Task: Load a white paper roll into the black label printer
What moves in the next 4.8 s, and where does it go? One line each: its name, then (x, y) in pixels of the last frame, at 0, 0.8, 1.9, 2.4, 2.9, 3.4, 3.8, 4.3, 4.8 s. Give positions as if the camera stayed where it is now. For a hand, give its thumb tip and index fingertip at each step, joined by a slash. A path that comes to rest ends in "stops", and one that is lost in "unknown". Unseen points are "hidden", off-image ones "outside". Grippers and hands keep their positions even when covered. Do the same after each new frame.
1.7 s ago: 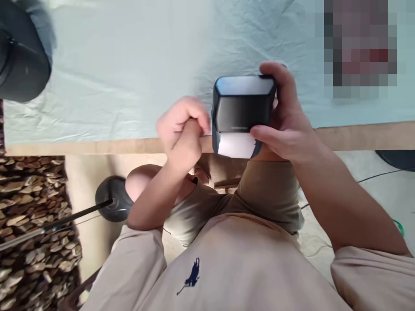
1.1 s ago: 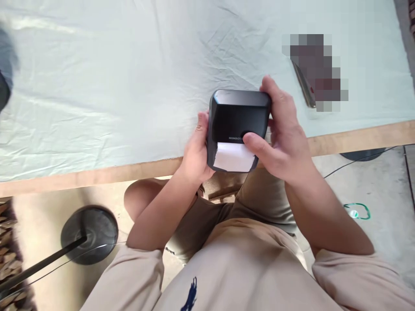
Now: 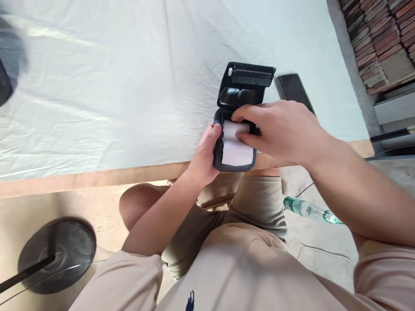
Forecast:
black label printer: (237, 128) (236, 123) (236, 122) (239, 122) (236, 123) (238, 124) (238, 139) (237, 140) (240, 137)
white paper roll with narrow core: (236, 136) hidden (277, 107) stops
white paper roll with wide black core: hidden (262, 118) (263, 118) (253, 118) (237, 133) (240, 140) (242, 158) (239, 158) (239, 149)
left hand: (219, 119)/(228, 122) (216, 116)/(228, 124) (216, 115)/(229, 121) (222, 117)/(230, 121) (225, 121)/(232, 123) (243, 147)/(221, 112) (239, 141)/(223, 113) (210, 120)/(234, 123) (209, 121)/(231, 125)

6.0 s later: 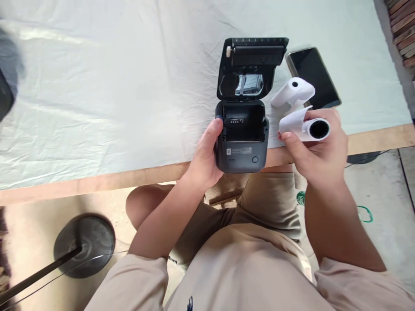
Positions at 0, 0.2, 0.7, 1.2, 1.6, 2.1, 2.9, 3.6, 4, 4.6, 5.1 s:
black label printer: (243, 117) (243, 116) (244, 117) (246, 116) (243, 117) (242, 119) (241, 140) (243, 134) (243, 124) (241, 118) (242, 115)
white paper roll with narrow core: (292, 91) (292, 91) (288, 91) (274, 104) (249, 127) (244, 138) (240, 163) (244, 135) (246, 131) (317, 95) (290, 111)
white paper roll with wide black core: (306, 128) (285, 123) (279, 127) stops
left hand: (218, 115)/(236, 109) (220, 114)/(236, 107) (218, 114)/(232, 106) (225, 114)/(236, 116) (223, 114)/(234, 117) (249, 144)/(233, 120) (229, 119)/(241, 121) (210, 112)/(233, 122) (229, 117)/(235, 122) (229, 116)/(234, 118) (228, 115)/(235, 117)
right hand: (276, 139)/(288, 119) (266, 138)/(280, 118) (274, 104)/(287, 80) unknown

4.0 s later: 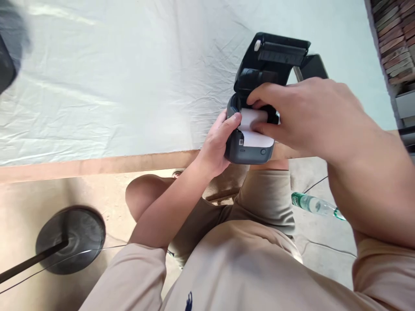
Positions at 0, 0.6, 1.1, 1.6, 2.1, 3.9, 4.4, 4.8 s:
black label printer: (254, 112) (252, 107) (254, 105) (254, 105) (254, 105) (254, 127) (256, 129) (257, 118)
white paper roll with narrow core: (254, 123) (319, 93) (297, 103) stops
white paper roll with wide black core: (285, 119) (285, 119) (285, 119) (310, 116) (319, 112) (252, 149) (255, 150) (257, 128)
left hand: (243, 103)/(245, 111) (242, 103)/(244, 108) (241, 103)/(245, 107) (240, 103)/(246, 109) (234, 105)/(245, 103) (227, 101)/(251, 104) (228, 106)/(244, 110) (225, 107)/(241, 113)
right hand: (248, 126)/(251, 108) (307, 100)/(319, 85) (312, 118)/(314, 94) (292, 133)/(328, 96) (303, 125)/(337, 93) (255, 130)/(262, 88) (263, 132)/(270, 90) unknown

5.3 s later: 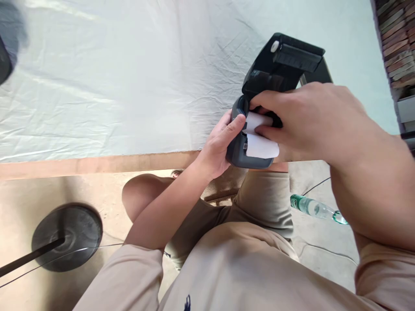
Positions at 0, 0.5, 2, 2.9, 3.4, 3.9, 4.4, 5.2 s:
black label printer: (258, 114) (257, 113) (255, 111) (260, 111) (255, 128) (255, 129) (255, 115) (256, 110)
white paper roll with narrow core: (300, 107) (300, 107) (283, 104) (257, 133) (251, 156) (250, 154) (255, 128) (349, 94)
white paper roll with wide black core: (259, 130) (355, 114) (297, 133) stops
left hand: (243, 106)/(249, 112) (238, 106)/(246, 106) (239, 106)/(245, 108) (264, 131)/(246, 114) (249, 116)/(248, 113) (225, 104)/(245, 114) (239, 106)/(252, 113) (237, 106)/(248, 108)
right hand: (254, 130)/(256, 113) (339, 128)/(338, 109) (272, 122)/(275, 93) unknown

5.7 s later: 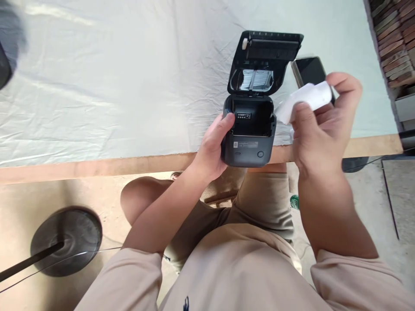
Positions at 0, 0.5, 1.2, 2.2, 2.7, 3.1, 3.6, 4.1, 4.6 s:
black label printer: (252, 111) (251, 111) (251, 112) (252, 111) (257, 112) (255, 112) (257, 110) (261, 131) (263, 136)
white paper roll with narrow core: (305, 100) (284, 108) stops
white paper roll with wide black core: (293, 134) (293, 134) (315, 131) (309, 129) (331, 115) (260, 119) (257, 132) (262, 156) (261, 163)
left hand: (232, 108)/(247, 108) (232, 108)/(245, 110) (235, 106)/(245, 109) (234, 105)/(246, 110) (242, 110)/(246, 114) (245, 109)/(245, 115) (264, 138)/(241, 111) (260, 139)/(241, 105) (264, 144)/(253, 117)
right hand: (298, 104)/(330, 82) (281, 125)/(288, 97) (303, 133)/(319, 108) (293, 133)/(315, 117) (304, 131)/(325, 104) (263, 123)/(253, 112) (294, 116)/(299, 81) (281, 136)/(294, 100) (265, 151)/(278, 106)

